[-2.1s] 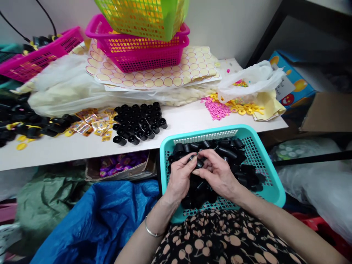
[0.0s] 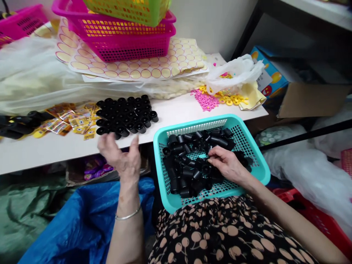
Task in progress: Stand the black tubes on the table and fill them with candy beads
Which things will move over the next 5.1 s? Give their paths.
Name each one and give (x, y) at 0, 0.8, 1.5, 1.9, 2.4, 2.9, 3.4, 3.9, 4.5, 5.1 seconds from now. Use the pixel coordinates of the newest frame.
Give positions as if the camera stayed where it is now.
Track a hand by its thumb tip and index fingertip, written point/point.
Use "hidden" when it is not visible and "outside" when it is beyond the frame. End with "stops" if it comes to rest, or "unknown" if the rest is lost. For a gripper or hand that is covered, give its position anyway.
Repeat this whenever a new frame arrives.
black plastic tube: hidden hidden hidden hidden hidden (242, 157) (239, 147) (233, 151) (222, 143) (156, 121)
left hand: (140, 139)/(116, 132) (176, 153)/(173, 148) (206, 160)/(198, 146) (201, 161)/(202, 158) (215, 164)/(215, 165) (217, 159)/(216, 156) (230, 153)/(223, 148) (229, 158)/(225, 151) (224, 150)/(226, 141) (159, 123)/(158, 121)
right hand: (210, 160)/(209, 159) (218, 160)/(218, 161) (204, 164)/(201, 147) (235, 165)/(233, 152) (237, 170)/(236, 158) (235, 166)/(233, 155) (233, 155)/(231, 145) (232, 156)/(226, 148) (222, 153)/(221, 148) (222, 150)/(221, 148)

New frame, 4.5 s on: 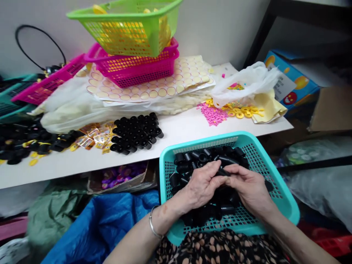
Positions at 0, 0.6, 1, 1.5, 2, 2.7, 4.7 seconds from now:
black plastic tube: (222, 172) (159, 139) (161, 137) stops
black plastic tube: hidden hidden hidden hidden (232, 173) (238, 166) (166, 118)
left hand: (226, 178)/(229, 166) (163, 140)/(162, 138) (162, 138)/(161, 137) (196, 159)/(200, 160) (208, 161)/(206, 157) (220, 168)/(221, 162) (205, 144)/(207, 144)
right hand: (224, 180)/(224, 173) (228, 174)/(227, 172) (237, 174)/(234, 171) (225, 188)/(221, 187) (233, 182)/(232, 167) (246, 167)/(246, 159) (222, 166)/(220, 165)

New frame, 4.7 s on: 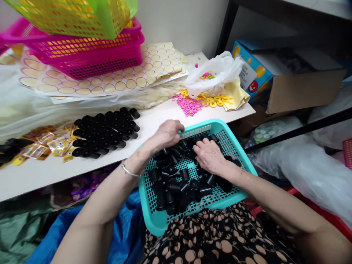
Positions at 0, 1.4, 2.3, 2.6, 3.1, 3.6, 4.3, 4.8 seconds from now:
black plastic tube: hidden (212, 150) (210, 153) (203, 154) (200, 155) (201, 154) (199, 155) (198, 155)
left hand: (180, 136)/(183, 136) (188, 156)/(192, 157) (199, 158)/(199, 147) (196, 161)/(200, 157) (196, 161)/(199, 158) (198, 163)/(202, 157) stops
right hand: (198, 155)/(197, 154) (210, 157)/(209, 147) (208, 158)/(203, 148) (207, 159)/(198, 151) (206, 159)/(199, 158) (207, 157)/(201, 155) (206, 158)/(202, 153) (205, 158)/(202, 150)

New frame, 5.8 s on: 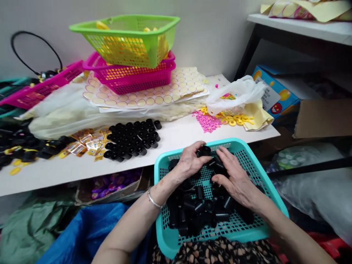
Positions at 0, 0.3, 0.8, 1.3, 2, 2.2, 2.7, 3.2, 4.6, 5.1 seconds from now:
black plastic tube: (204, 151) (174, 128) (168, 126) (162, 124) stops
black plastic tube: hidden hidden hidden (187, 153) (174, 156) (180, 157) (180, 160) (185, 162) (203, 162) (153, 123)
left hand: (209, 156)/(207, 146) (176, 132)/(176, 129) (177, 119)/(174, 120) (187, 146)/(189, 143) (182, 158)/(178, 153) (187, 161)/(183, 153) (183, 158)/(182, 156) (185, 159)/(185, 156) (209, 170)/(210, 160) (162, 130)/(162, 128)
right hand: (213, 177)/(215, 152) (220, 178)/(218, 164) (223, 176)/(218, 165) (203, 170)/(195, 167) (201, 180)/(195, 174) (204, 176)/(198, 167) (206, 168)/(203, 160) (208, 184)/(201, 182) (203, 176)/(201, 149) (216, 164)/(215, 161)

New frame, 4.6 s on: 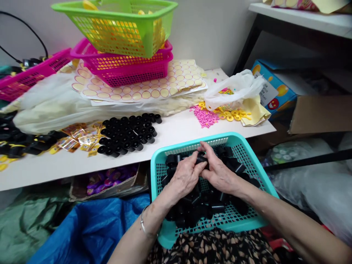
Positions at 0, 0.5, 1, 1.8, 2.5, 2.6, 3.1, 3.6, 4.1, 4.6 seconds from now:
black plastic tube: (200, 157) (149, 117) hidden hidden hidden hidden hidden hidden hidden hidden
black plastic tube: hidden hidden hidden (221, 163) (215, 164) (214, 164) (211, 163) (179, 125) (171, 123) (165, 122)
left hand: (207, 164)/(207, 155) (159, 125)/(158, 122) (193, 161)/(194, 163) (201, 161)/(198, 164) (208, 159)/(203, 153) (209, 159)/(204, 153) (215, 165)/(215, 160) (182, 130)/(182, 129) (174, 128)/(175, 128) (185, 159)/(181, 160)
right hand: (200, 171)/(199, 144) (213, 159)/(212, 156) (204, 159)/(201, 157) (214, 169)/(212, 159) (208, 171)/(208, 157) (207, 171)/(207, 157) (206, 170)/(206, 156) (213, 163)/(214, 155) (201, 172)/(202, 174) (199, 171)/(197, 168)

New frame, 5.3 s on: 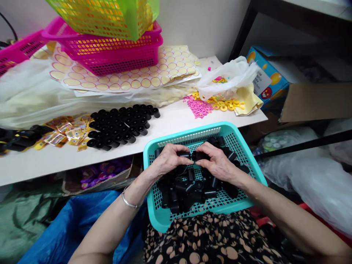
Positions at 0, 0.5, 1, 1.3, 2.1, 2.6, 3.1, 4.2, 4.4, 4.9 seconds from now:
black plastic tube: (199, 155) (197, 150) (166, 111) (164, 110) (159, 108) stops
black plastic tube: hidden hidden hidden hidden (199, 152) (205, 153) (204, 153) (205, 154) (204, 156) (201, 160)
black plastic tube: hidden hidden hidden hidden (181, 154) (182, 156) (186, 154) (187, 157) (189, 158) (189, 161)
left hand: (193, 163)/(191, 155) (200, 153)/(197, 152) (168, 115)/(170, 113) (162, 110)/(163, 109) (174, 153)/(176, 156) (177, 160)/(177, 160) (187, 152)/(189, 148) (187, 163)/(187, 162) (194, 166)/(193, 163) (192, 169)/(192, 166)
right hand: (198, 162)/(194, 154) (196, 158)/(194, 153) (196, 153)/(197, 150) (199, 153)/(200, 155) (195, 159)/(192, 151) (208, 155)/(206, 149) (205, 157)/(204, 147) (203, 160)/(205, 151) (202, 162)/(202, 152) (202, 165)/(198, 156)

